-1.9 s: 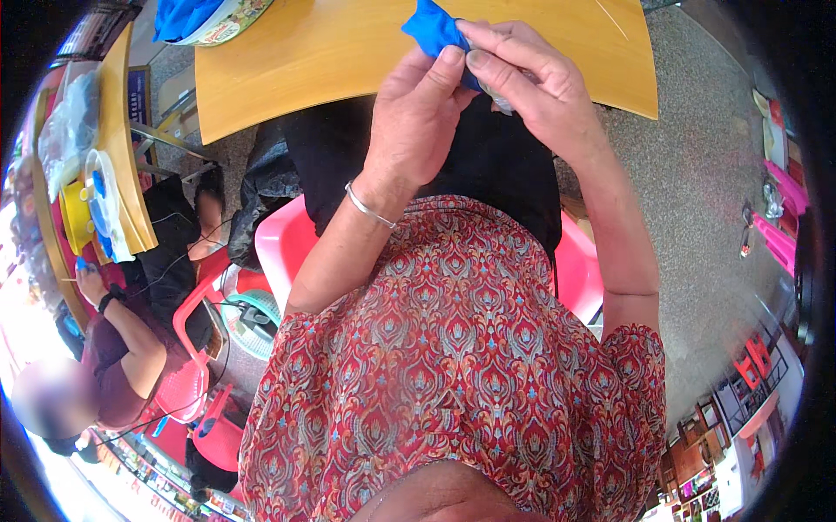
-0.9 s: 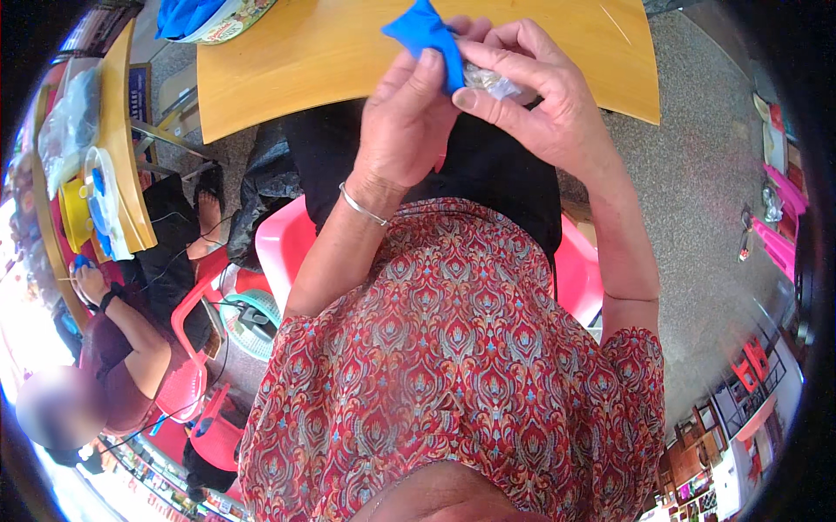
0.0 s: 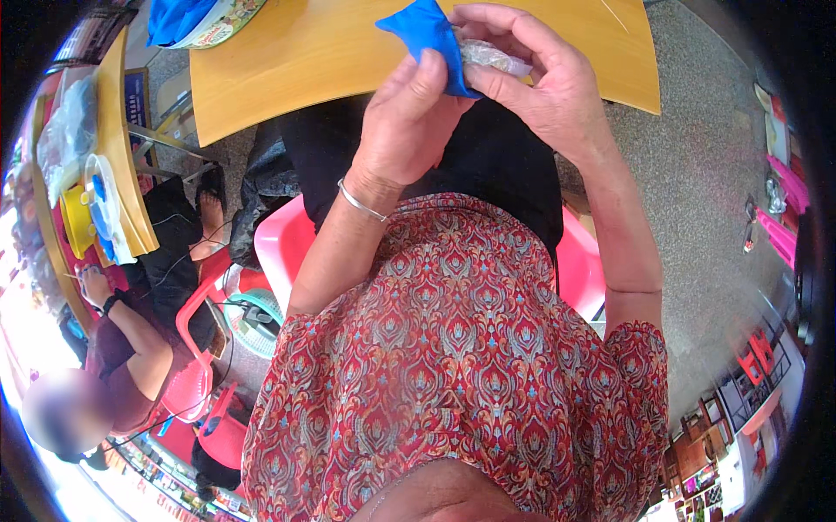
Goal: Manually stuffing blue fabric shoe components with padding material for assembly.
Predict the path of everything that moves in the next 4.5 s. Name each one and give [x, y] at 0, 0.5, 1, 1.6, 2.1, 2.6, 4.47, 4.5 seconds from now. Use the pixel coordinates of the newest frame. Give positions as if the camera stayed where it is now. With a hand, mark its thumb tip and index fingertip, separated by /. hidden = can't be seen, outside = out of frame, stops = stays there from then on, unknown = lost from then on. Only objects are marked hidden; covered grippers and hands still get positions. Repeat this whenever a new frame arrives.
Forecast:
blue fabric pouch: [434, 39] [466, 55] [469, 43] [450, 67] [453, 46] [443, 50] [451, 41] [452, 40]
clear plastic padding packet: [492, 57] [506, 84] [503, 72] [474, 84] [473, 54] [465, 48] [487, 42] [489, 42]
left hand: [423, 49]/[473, 26] [461, 60]/[502, 58] [451, 51]/[480, 51] [416, 49]/[454, 56] [442, 58]/[439, 49] [427, 50]/[423, 42] [447, 50]/[448, 40] [448, 49]/[447, 39]
right hand: [474, 69]/[470, 14] [486, 81]/[477, 3] [492, 46]/[498, 13] [485, 82]/[468, 62] [486, 66]/[465, 28] [469, 69]/[453, 47] [480, 50]/[489, 34] [481, 50]/[489, 34]

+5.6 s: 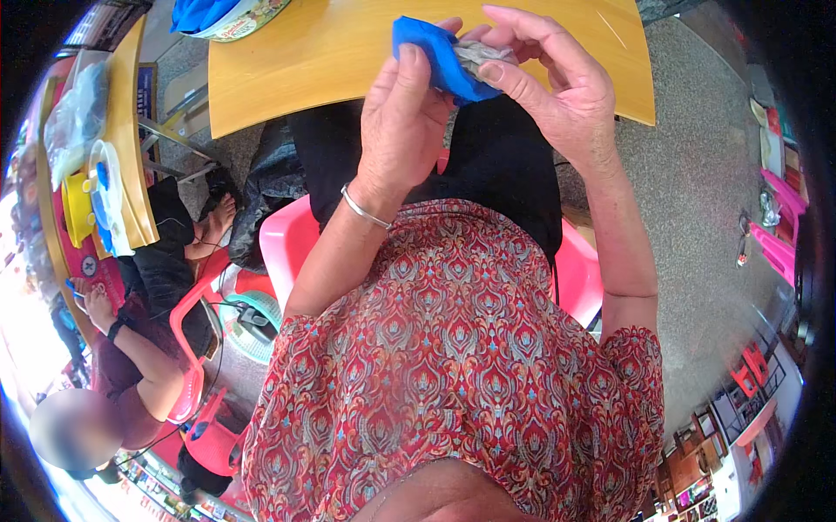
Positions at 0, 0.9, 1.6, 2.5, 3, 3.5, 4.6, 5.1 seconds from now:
blue fabric pouch: [436, 56] [431, 68] [449, 80] [478, 54] [490, 57] [476, 69] [462, 72] [460, 58]
clear plastic padding packet: [482, 57] [464, 89] [473, 84] [491, 71] [512, 61] [499, 62] [477, 62] [472, 49]
left hand: [403, 48]/[447, 29] [410, 73]/[455, 50] [435, 82]/[468, 64] [463, 70]/[454, 65] [486, 87]/[476, 76] [451, 51]/[464, 39] [463, 57]/[480, 23] [472, 59]/[479, 31]
right hand: [485, 70]/[479, 27] [470, 101]/[446, 66] [478, 91]/[463, 54] [489, 72]/[477, 30] [502, 63]/[503, 37] [501, 61]/[512, 44] [473, 109]/[455, 45] [462, 107]/[465, 50]

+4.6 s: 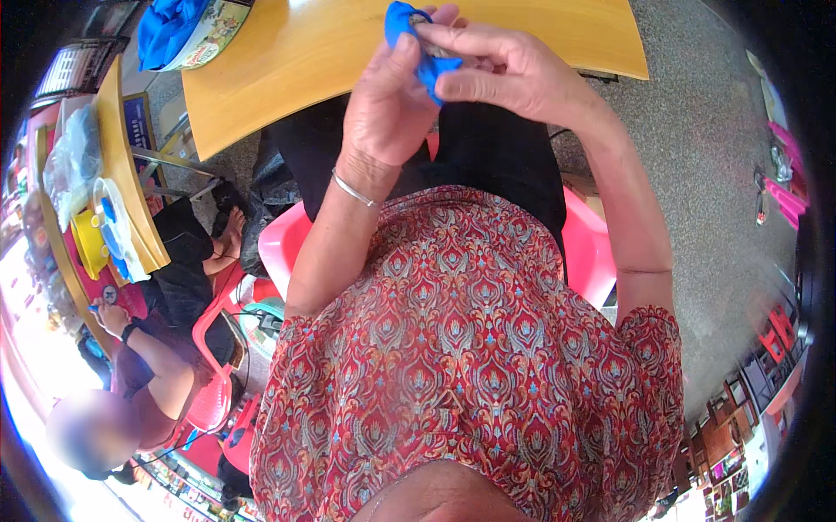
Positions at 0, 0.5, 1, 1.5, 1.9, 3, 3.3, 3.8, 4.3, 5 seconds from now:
blue fabric pouch: [418, 52] [417, 38] [407, 48] [395, 42] [412, 56] [443, 55] [426, 53] [387, 52] [399, 64] [390, 36]
clear plastic padding packet: [431, 39] [427, 27] [424, 40] [417, 43] [429, 49] [442, 46] [426, 48] [418, 63] [417, 60] [419, 31]
left hand: [411, 37]/outside [428, 37]/[435, 8] [360, 34]/[406, 6] [354, 26]/outside [368, 29]/[423, 10] [413, 67]/[402, 55] [396, 60]/[391, 52] [364, 42]/[365, 34] [360, 40]/[361, 31] [365, 44]/[408, 14]
right hand: [435, 89]/[407, 27] [428, 89]/[421, 29] [450, 53]/[450, 26] [435, 73]/[429, 28] [447, 69]/[438, 35] [448, 51]/[443, 19] [435, 71]/[415, 46] [425, 92]/[405, 53] [435, 77]/[408, 50] [441, 53]/[422, 32]

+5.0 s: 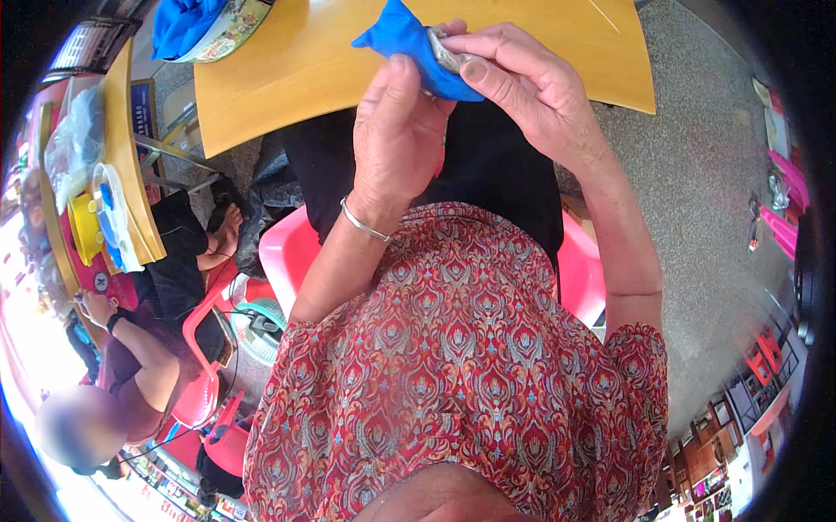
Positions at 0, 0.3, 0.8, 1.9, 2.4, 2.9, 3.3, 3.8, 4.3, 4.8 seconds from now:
blue fabric pouch: [418, 52] [424, 51] [439, 61] [469, 85] [432, 85] [427, 89] [422, 71] [405, 72] [414, 77] [446, 65]
clear plastic padding packet: [447, 51] [458, 64] [461, 62] [488, 67] [467, 77] [444, 89] [442, 54] [422, 58] [442, 71] [455, 68]
left hand: [393, 59]/[436, 32] [404, 58]/[443, 31] [427, 76]/[464, 52] [478, 87]/[493, 83] [410, 64]/[439, 41] [393, 55]/[444, 23] [381, 58]/[453, 39] [359, 66]/[437, 22] [380, 59]/[457, 6] [441, 66]/[429, 46]
right hand: [466, 75]/[449, 52] [472, 78]/[451, 58] [473, 70]/[450, 45] [473, 65]/[486, 43] [472, 113]/[467, 79] [450, 125]/[441, 75] [464, 120]/[448, 66] [440, 99]/[437, 58] [461, 88]/[460, 66] [486, 74]/[473, 60]

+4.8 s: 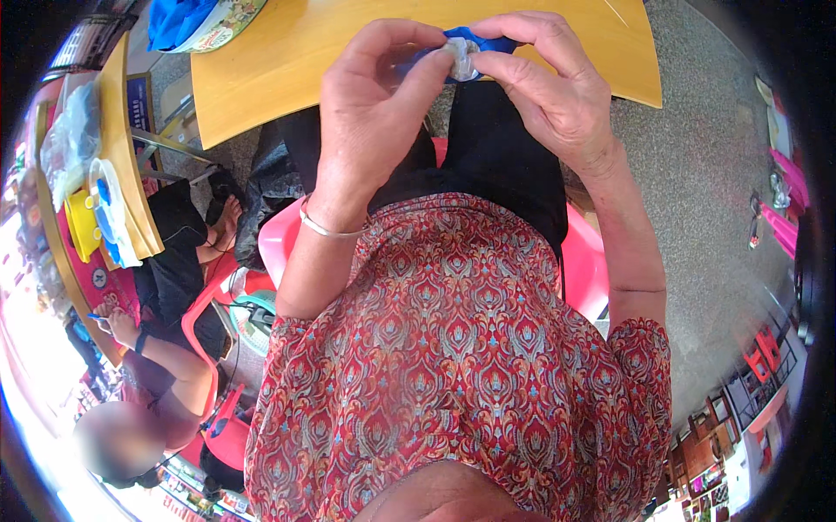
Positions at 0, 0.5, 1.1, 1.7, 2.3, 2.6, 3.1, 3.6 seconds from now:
blue fabric pouch: [451, 55] [444, 59] [464, 64] [439, 56] [443, 45] [435, 47] [443, 38] [443, 33]
clear plastic padding packet: [460, 57] [440, 59] [464, 68] [458, 51] [475, 47] [456, 45] [467, 32] [463, 38]
left hand: [446, 55]/[434, 35] [457, 57]/[435, 26] [459, 70]/[444, 40] [399, 27]/[443, 18] [383, 33]/[422, 2] [383, 18]/outside [422, 14]/[436, 23] [403, 11]/[423, 10]
right hand: [492, 64]/[479, 50] [484, 66]/[479, 40] [502, 46]/[498, 42] [474, 73]/[478, 39] [461, 77]/[467, 40] [458, 78]/[459, 56] [465, 73]/[466, 44] [466, 63]/[463, 36]

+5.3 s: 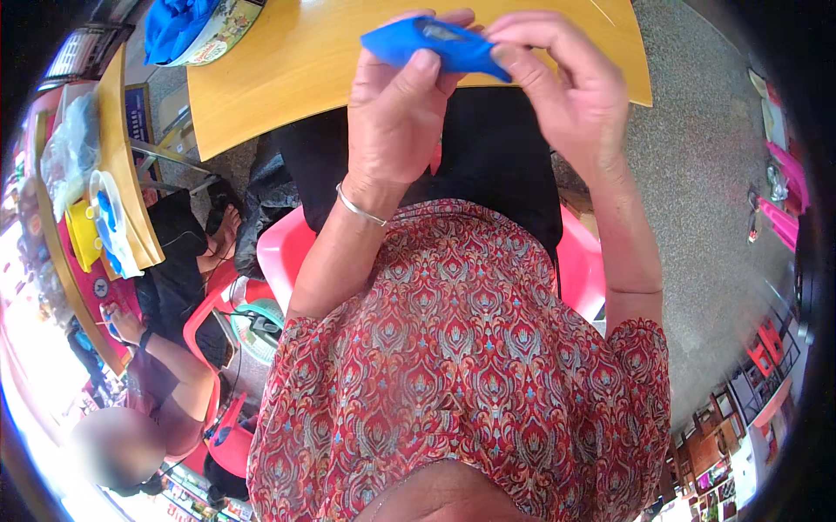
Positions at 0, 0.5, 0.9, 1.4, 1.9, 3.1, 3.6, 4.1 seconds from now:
blue fabric pouch: [435, 47] [453, 57] [455, 57] [429, 53] [433, 34] [391, 48] [417, 33] [411, 42]
clear plastic padding packet: [441, 31] [435, 36] [430, 39] [425, 42] hidden hidden hidden hidden
left hand: [421, 53]/[422, 9] [419, 58]/[413, 21] [411, 58]/[405, 36] [413, 60]/[408, 43] [387, 49]/[389, 23] [387, 44]/[390, 17] [407, 28]/[413, 11] [395, 15]/outside
right hand: [500, 53]/[504, 39] [489, 50]/[487, 32] [484, 39]/[483, 29] [469, 31]/[460, 11] [475, 12]/[464, 12] [424, 95]/[426, 59] [446, 72]/[443, 50] [439, 69]/[432, 45]

